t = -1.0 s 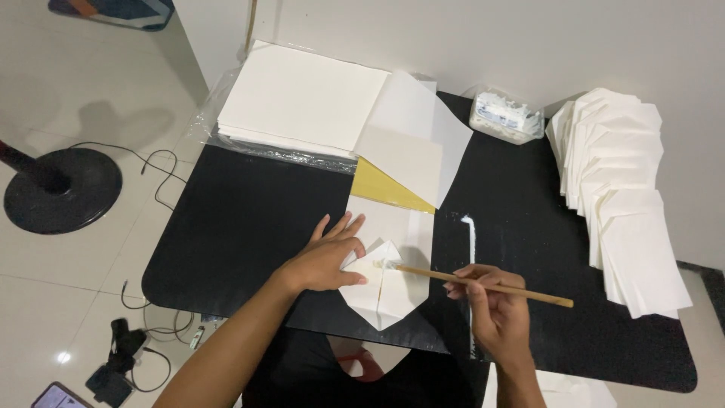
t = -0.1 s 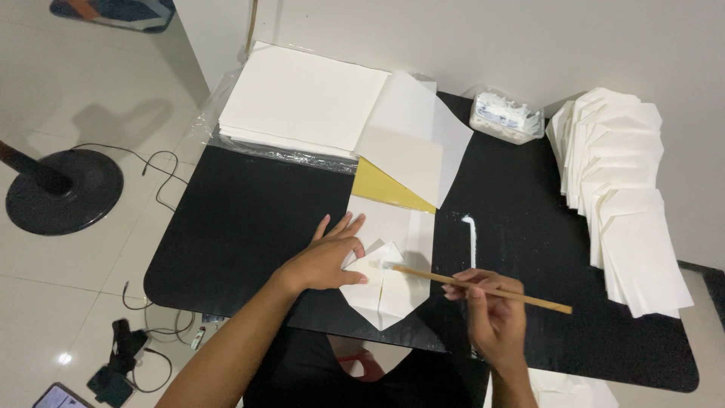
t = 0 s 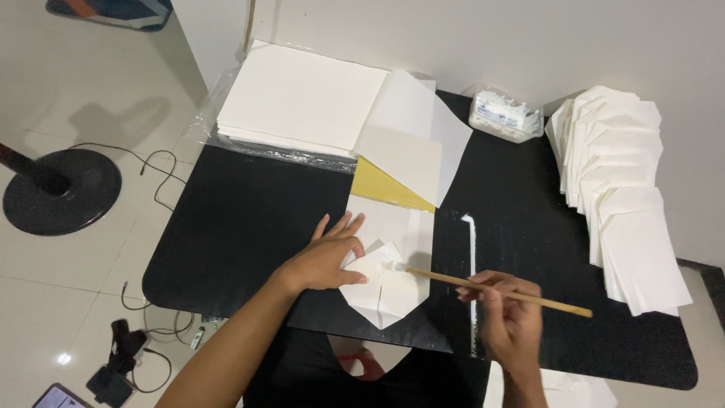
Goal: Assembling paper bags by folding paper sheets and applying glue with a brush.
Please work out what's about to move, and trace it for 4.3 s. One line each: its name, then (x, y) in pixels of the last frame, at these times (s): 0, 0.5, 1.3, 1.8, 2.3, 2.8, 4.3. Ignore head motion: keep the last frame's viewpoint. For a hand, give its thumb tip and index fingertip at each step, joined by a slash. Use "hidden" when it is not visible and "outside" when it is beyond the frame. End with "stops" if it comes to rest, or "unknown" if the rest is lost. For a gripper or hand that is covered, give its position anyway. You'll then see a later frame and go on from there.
long wooden-handled glue brush: (494, 290) (482, 283) (485, 278) (506, 278) (509, 276) (504, 288) (523, 289)
right hand: (487, 292)/(496, 284) (473, 287)/(486, 277) (480, 280)/(492, 271) (503, 278)/(514, 272) (504, 274)/(521, 269) (503, 286)/(512, 279) (516, 288)/(533, 280)

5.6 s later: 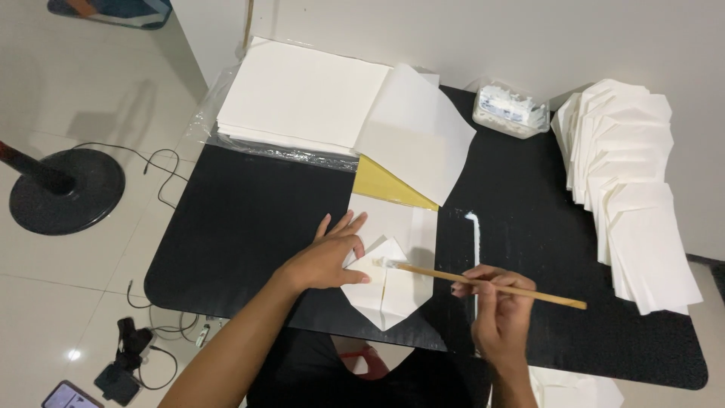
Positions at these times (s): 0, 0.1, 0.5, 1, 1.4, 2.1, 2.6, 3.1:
long wooden-handled glue brush: (486, 284) (503, 290) (520, 296) (518, 292) (490, 284) (493, 283) (529, 290) (519, 284)
right hand: (481, 287)/(493, 279) (500, 289)/(511, 280) (518, 295)/(530, 288) (515, 292)/(526, 285) (486, 287)/(499, 279) (490, 283)/(504, 277) (523, 283)/(540, 279) (512, 281)/(528, 276)

